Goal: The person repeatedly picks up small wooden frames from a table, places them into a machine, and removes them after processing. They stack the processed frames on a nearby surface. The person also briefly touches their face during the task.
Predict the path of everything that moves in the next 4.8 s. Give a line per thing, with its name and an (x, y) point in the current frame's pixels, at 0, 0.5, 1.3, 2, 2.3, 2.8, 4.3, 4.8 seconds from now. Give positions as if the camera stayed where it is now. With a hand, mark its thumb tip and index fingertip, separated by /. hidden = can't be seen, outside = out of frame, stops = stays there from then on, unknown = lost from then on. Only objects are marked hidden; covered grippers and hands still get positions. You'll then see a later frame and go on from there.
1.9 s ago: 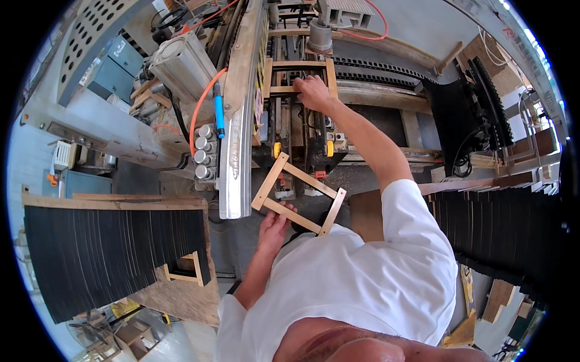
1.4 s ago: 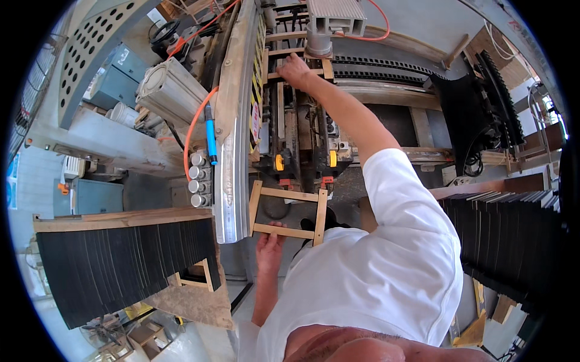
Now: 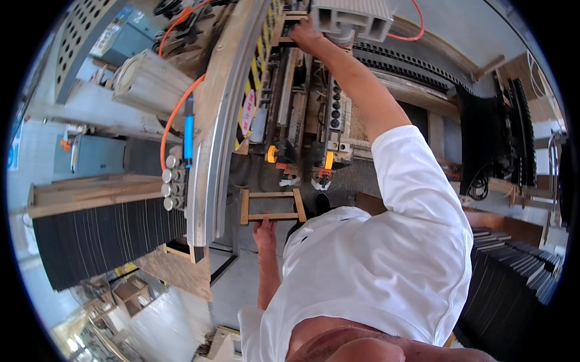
small wooden frame: (273, 206) (246, 249) (163, 294) (146, 274) (171, 284) (185, 313) hidden hidden
small wooden frame: (292, 29) (306, 26) hidden hidden hidden hidden hidden hidden
left hand: (266, 218)/(266, 214) (268, 228)/(266, 224) (184, 275)/(183, 270) (194, 245)/(184, 242) (196, 238)/(188, 231) (200, 242)/(191, 236) unknown
right hand: (304, 40)/(297, 38) (311, 36)/(308, 32) (299, 84)/(302, 78) (328, 248)/(332, 247) (302, 253)/(305, 252) (327, 291)/(331, 290) unknown

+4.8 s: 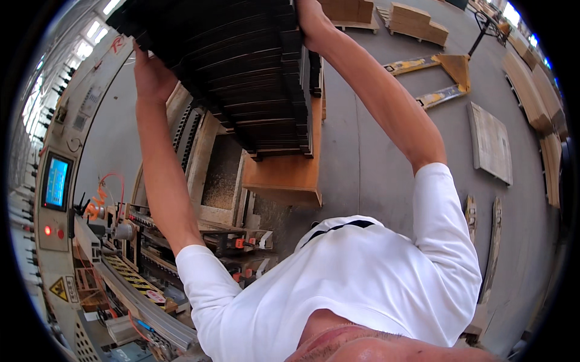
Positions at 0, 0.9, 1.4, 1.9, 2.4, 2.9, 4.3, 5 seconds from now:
stack of black-edged wooden frames: (217, 38) (199, 5) outside outside outside hidden hidden hidden
left hand: (137, 40)/(175, 31) outside outside outside (137, 23)/(161, 17) (218, 209)/(233, 191) unknown
right hand: outside outside outside outside (368, 7)/(362, 16) (356, 191)/(363, 190) outside outside

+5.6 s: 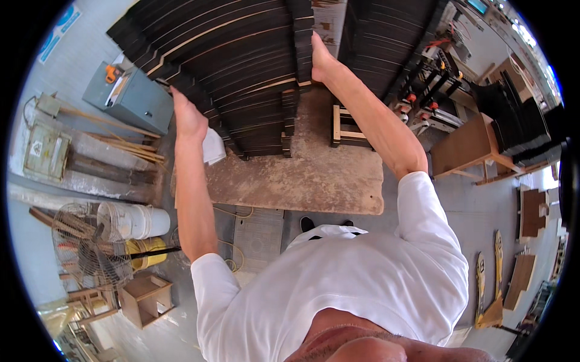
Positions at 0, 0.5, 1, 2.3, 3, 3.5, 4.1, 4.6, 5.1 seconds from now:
stack of black-edged wooden frames: (231, 50) (362, 29) (518, 124) (550, 114) (550, 114) (544, 123) stops
left hand: (172, 83)/(188, 67) (273, 59)/(292, 46) (500, 123)/(496, 120) unknown
right hand: (304, 18)/(279, 32) (463, 73)/(425, 61) (544, 178)/(529, 163) unknown

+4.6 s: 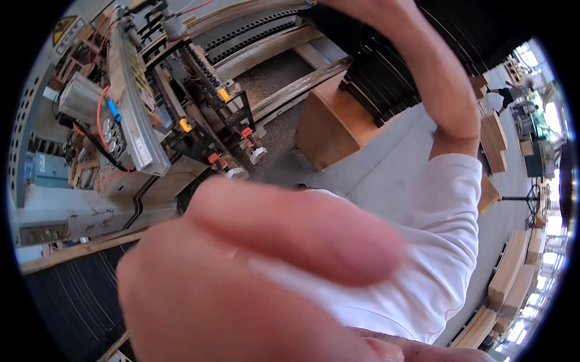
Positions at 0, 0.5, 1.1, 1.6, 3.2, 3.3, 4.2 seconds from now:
small wooden frame: hidden (169, 36) (164, 54) (184, 55) (195, 144) (194, 144) (203, 148)
small wooden frame: hidden (265, 35) (256, 36) (198, 59) (159, 52) (160, 52) hidden
left hand: (286, 361)/outside (197, 93)/(204, 91) (165, 57)/(166, 61) (201, 88)/(198, 84) (226, 201)/(223, 199) (225, 200)/(223, 199) (232, 201)/(233, 202)
right hand: outside (282, 51)/(282, 44) (269, 48)/(269, 44) (202, 72)/(199, 66) (164, 58)/(160, 60) (164, 58)/(160, 60) (159, 61)/(156, 60)

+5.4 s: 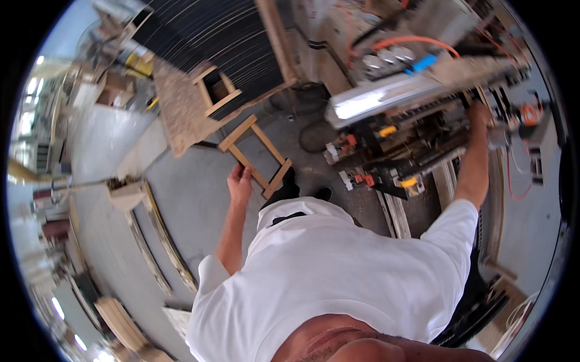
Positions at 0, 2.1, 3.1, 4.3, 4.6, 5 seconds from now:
small wooden frame: (256, 156) (211, 90) stops
small wooden frame: (480, 107) hidden (473, 96) (436, 133) (391, 166) (364, 154)
small wooden frame: hidden hidden hidden (446, 147) (457, 130) (458, 121)
left hand: (247, 167)/(248, 164) (290, 168)/(294, 157) (452, 104)/(447, 109) (418, 136)/(421, 135) (362, 161)/(371, 155) (330, 149)/(339, 144)
right hand: (471, 107)/(474, 105) outside unknown

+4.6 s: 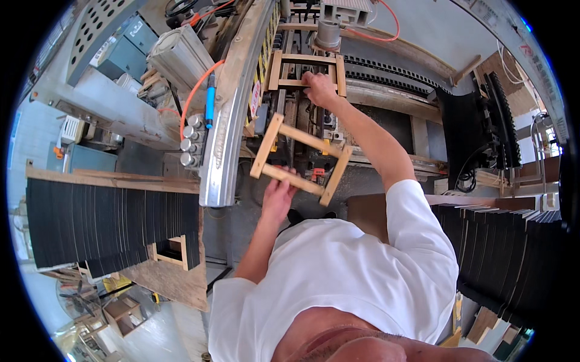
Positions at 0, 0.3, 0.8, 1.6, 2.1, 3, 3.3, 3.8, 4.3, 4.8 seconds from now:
small wooden frame: (301, 159) (279, 178) (262, 186) (275, 183) (274, 194) (245, 226) (218, 252) (169, 262) (165, 250) (167, 253)
small wooden frame: (307, 72) (301, 67) (300, 44) (282, 41) (280, 41) (290, 36) (296, 32) hidden hidden hidden
left hand: (286, 179)/(287, 168) (263, 200)/(264, 189) (250, 207)/(249, 200) (266, 203)/(266, 199) (269, 211)/(267, 209) (249, 241)/(246, 237) (223, 266)/(222, 262) (168, 271)/(167, 268) (177, 250)/(167, 250) (192, 244)/(181, 240)
right hand: (306, 90)/(305, 82) (295, 80)/(292, 74) (293, 55)/(289, 50) (283, 47)/(282, 46) (289, 51)/(279, 46) (291, 47)/(288, 44) (287, 48)/(291, 40) (283, 211)/(281, 206) (321, 236)/(324, 234) (321, 243)/(322, 240)

